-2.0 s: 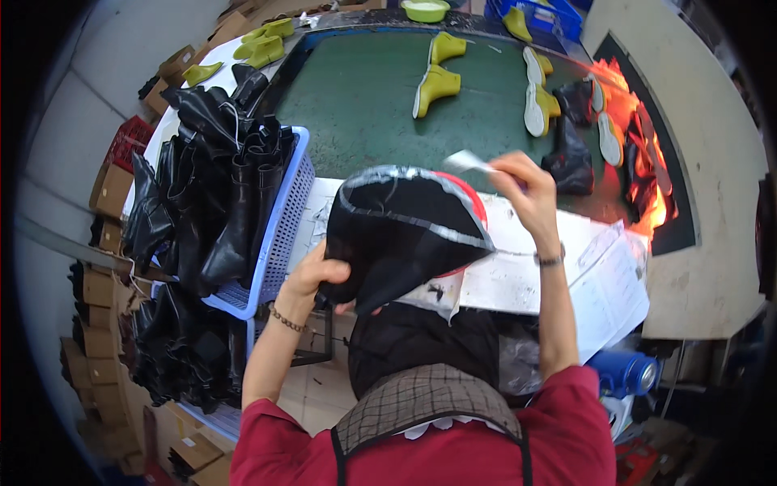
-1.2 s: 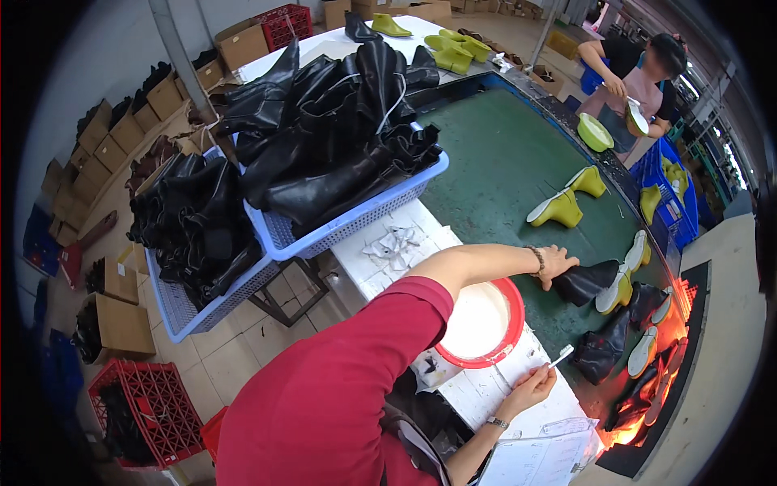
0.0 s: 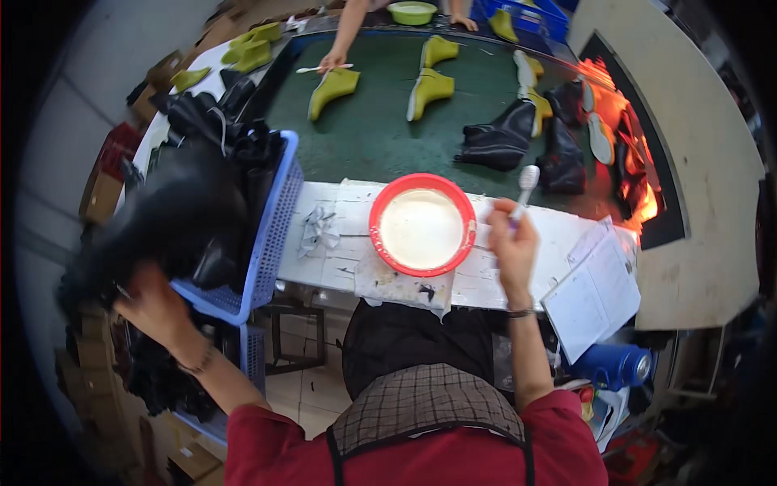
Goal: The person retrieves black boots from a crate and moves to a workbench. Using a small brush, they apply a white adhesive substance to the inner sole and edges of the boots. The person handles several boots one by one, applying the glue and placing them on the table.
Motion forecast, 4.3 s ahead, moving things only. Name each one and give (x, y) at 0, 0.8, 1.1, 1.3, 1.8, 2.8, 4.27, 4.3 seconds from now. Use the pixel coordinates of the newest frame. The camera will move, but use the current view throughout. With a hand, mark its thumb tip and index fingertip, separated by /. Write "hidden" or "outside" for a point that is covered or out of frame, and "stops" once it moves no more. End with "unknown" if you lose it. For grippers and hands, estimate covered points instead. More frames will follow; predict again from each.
white and purple toothbrush: (522, 200) (399, 249) (488, 110) (509, 111) (542, 123) (523, 237) (425, 189) (427, 192)
black leather boot upper: (498, 140) (498, 140) (498, 140) (500, 146) (503, 143) (485, 123) stops
black leather boot upper: (158, 225) (407, 331) (393, 333) (393, 330) (395, 330) (319, 277) (343, 261) (337, 251)
left hand: (138, 256)/(128, 237) (378, 343)/(391, 268) (386, 336)/(394, 306) (373, 340)/(386, 314) (373, 342)/(387, 321) (315, 282)/(307, 263) (331, 241)/(329, 223) (324, 233)/(318, 216)
right hand: (491, 216)/(490, 202) (406, 278)/(409, 265) (486, 129)/(490, 123) (513, 118)/(522, 103) (530, 129)/(559, 127) (511, 252)/(523, 232) (437, 200)/(432, 191) (444, 203)/(441, 196)

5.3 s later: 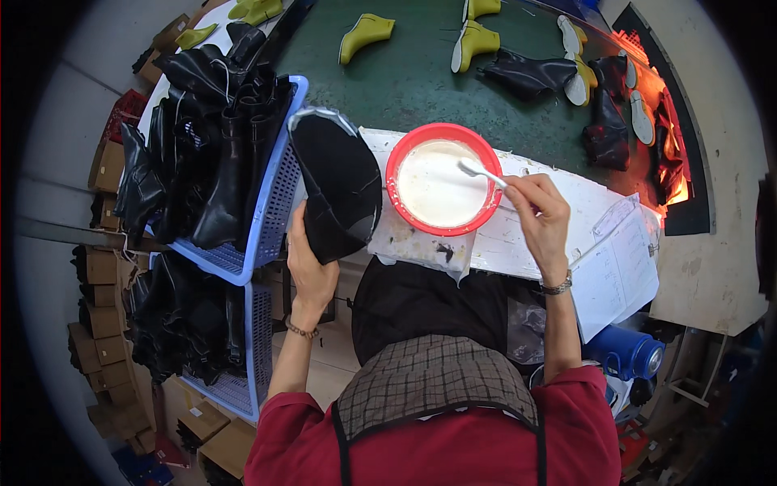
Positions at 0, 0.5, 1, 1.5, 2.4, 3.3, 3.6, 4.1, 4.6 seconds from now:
white and purple toothbrush: (490, 176) (467, 142) (481, 149) (458, 203) (469, 159) (433, 158) (489, 172) (542, 157) (538, 167)
black leather boot upper: (336, 182) (380, 181) (374, 136) (392, 107) (375, 222) (407, 229) (373, 203) (464, 46) (522, 17)
left hand: (328, 242)/(303, 202) (369, 261)/(324, 214) (375, 220)/(322, 182) (375, 164)/(350, 133) (308, 243)/(306, 193) (329, 276)/(360, 229) (312, 252)/(325, 202) (440, 82)/(439, 75) (505, 32)/(508, 15)
right hand: (506, 194)/(505, 182) (485, 159)/(486, 145) (492, 162)/(494, 143) (473, 208)/(470, 198) (485, 165)/(481, 156) (446, 164)/(441, 150) (496, 175)/(494, 167) (538, 172)/(539, 166) (534, 181)/(536, 176)

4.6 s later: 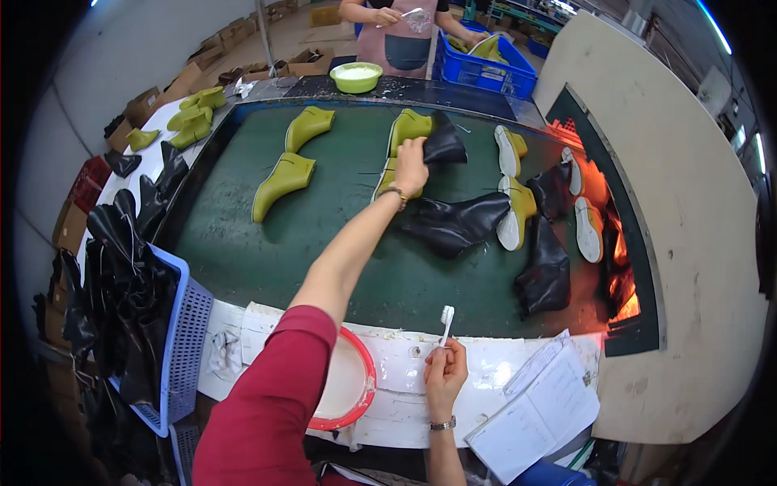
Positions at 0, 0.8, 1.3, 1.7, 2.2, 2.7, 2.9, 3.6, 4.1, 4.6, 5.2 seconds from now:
white and purple toothbrush: (444, 332) (445, 326) (459, 338) (410, 353) (367, 378) (305, 406) (312, 412) (341, 377) (372, 378) (312, 407) (302, 422)
black leather boot upper: (442, 141) (420, 142) (372, 229) stops
black leather boot upper: (73, 304) (73, 304) (73, 304) (86, 284) (150, 376) (252, 447) (230, 423) (229, 380) (245, 361) (240, 369) (214, 345)
left hand: (421, 163)/(425, 141) (436, 175)/(425, 160) (129, 332)/(106, 305) (84, 289)/(64, 269) (129, 396)/(114, 371) (222, 445)/(236, 412) (203, 426)/(210, 392) (215, 383)/(205, 352) (245, 406)/(219, 362) (227, 416)/(210, 388) (227, 395)/(187, 374)
right hand: (440, 349)/(442, 342) (446, 340)/(443, 338) (462, 346)/(454, 340) (420, 370)/(419, 359) (379, 382)/(385, 379) (327, 409)/(323, 400) (329, 415)/(324, 407) (351, 389)/(352, 379) (383, 388)/(388, 381) (327, 411)/(327, 403) (315, 427)/(311, 420)

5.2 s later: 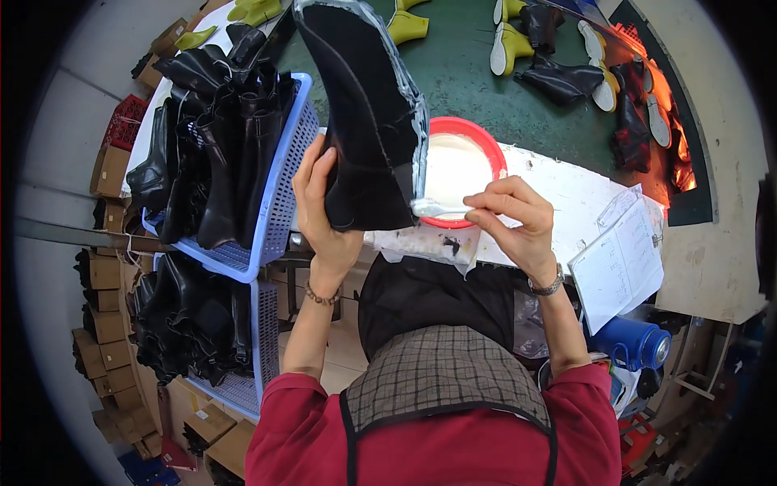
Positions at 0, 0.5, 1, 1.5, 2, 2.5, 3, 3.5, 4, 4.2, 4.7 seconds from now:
white and purple toothbrush: (459, 208) (491, 178) (493, 163) (472, 146) (487, 167) (452, 163) (429, 172) (545, 106) (536, 148) stops
black leather boot upper: (368, 122) (357, 148) (352, 200) (375, 213) (363, 207) (416, 245) (439, 253) (383, 131) (447, 36) (438, 23) (463, 24)
left hand: (369, 187)/(334, 149) (325, 216)/(302, 153) (302, 263)/(297, 203) (311, 263)/(314, 197) (306, 255)/(300, 194) (336, 277)/(364, 241) (358, 282)/(402, 257) (325, 198)/(362, 171) (429, 52)/(424, 49) (440, 46)/(412, 40) (228, 145)/(202, 132)
right hand: (471, 214)/(472, 199) (504, 177)/(505, 172) (496, 167)/(497, 156) (487, 154)/(486, 147) (502, 174)/(502, 163) (474, 161)/(471, 152) (448, 170)/(445, 157) (540, 123)/(531, 120) (531, 162)/(526, 168) (528, 159)/(522, 170) (532, 154)/(533, 147)

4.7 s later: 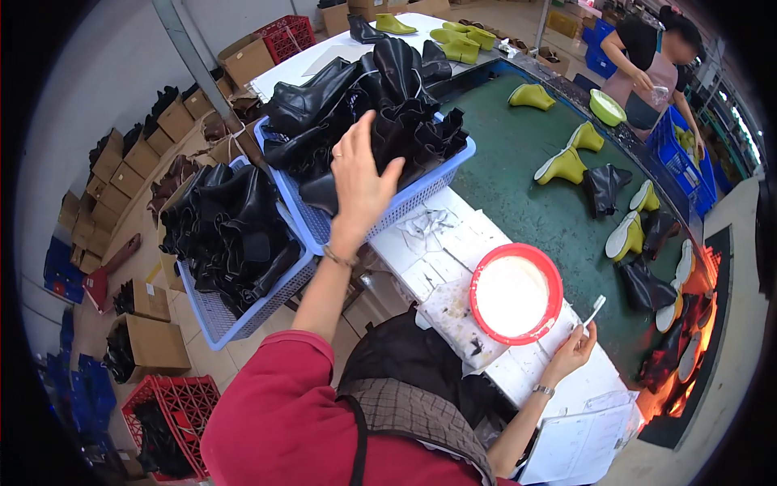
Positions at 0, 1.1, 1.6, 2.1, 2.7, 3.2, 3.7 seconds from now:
white and purple toothbrush: (589, 320) (574, 268) (532, 256) (533, 298) (539, 313) (532, 305) (537, 297)
black leather boot upper: (325, 185) (406, 274) (451, 314) (449, 295) (432, 307) stops
left hand: (392, 151)/(382, 122) (406, 262)/(420, 255) (420, 353)/(459, 291) (448, 307)/(462, 265) (453, 308)/(456, 289) (467, 311)/(478, 296) (468, 306)/(479, 290)
right hand: (582, 327)/(586, 321) (521, 261)/(518, 249) (484, 276)/(487, 267) (481, 312)/(496, 280) (543, 323)/(547, 318) (538, 317)/(544, 305) (543, 309)/(547, 302)

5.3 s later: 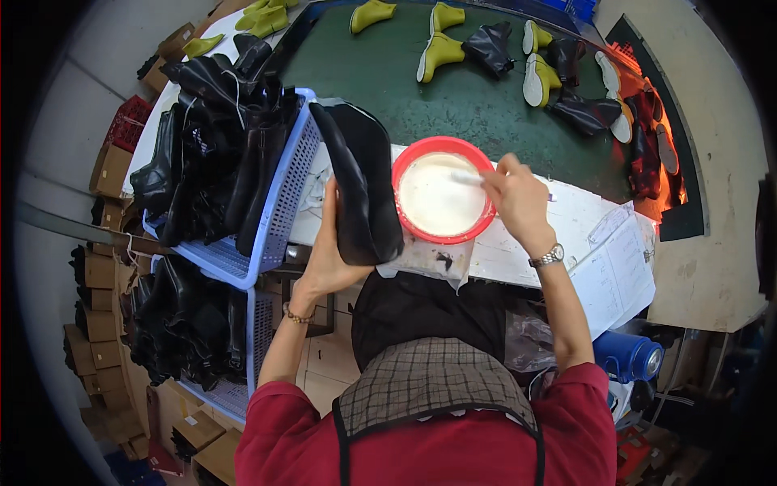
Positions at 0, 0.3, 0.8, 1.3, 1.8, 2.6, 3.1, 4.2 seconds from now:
white and purple toothbrush: (478, 180) (485, 167) (489, 167) (478, 185) (474, 168) (448, 235) (480, 180) (438, 162)
black leather boot upper: (362, 188) (390, 206) (413, 226) (408, 213) (404, 192) (371, 133) (352, 213) (413, 240)
left hand: (380, 258)/(328, 176) (389, 291)/(359, 195) (390, 314)/(385, 209) (390, 283)/(380, 197) (391, 263)/(372, 175) (381, 188)/(337, 124) (297, 262)/(335, 221) (331, 274)/(384, 247)
right hand: (481, 188)/(482, 177) (497, 176)/(497, 170) (504, 169)/(503, 160) (489, 190)/(490, 180) (484, 185)/(485, 173) (463, 238)/(461, 228) (490, 185)/(489, 178) (455, 165)/(450, 155)

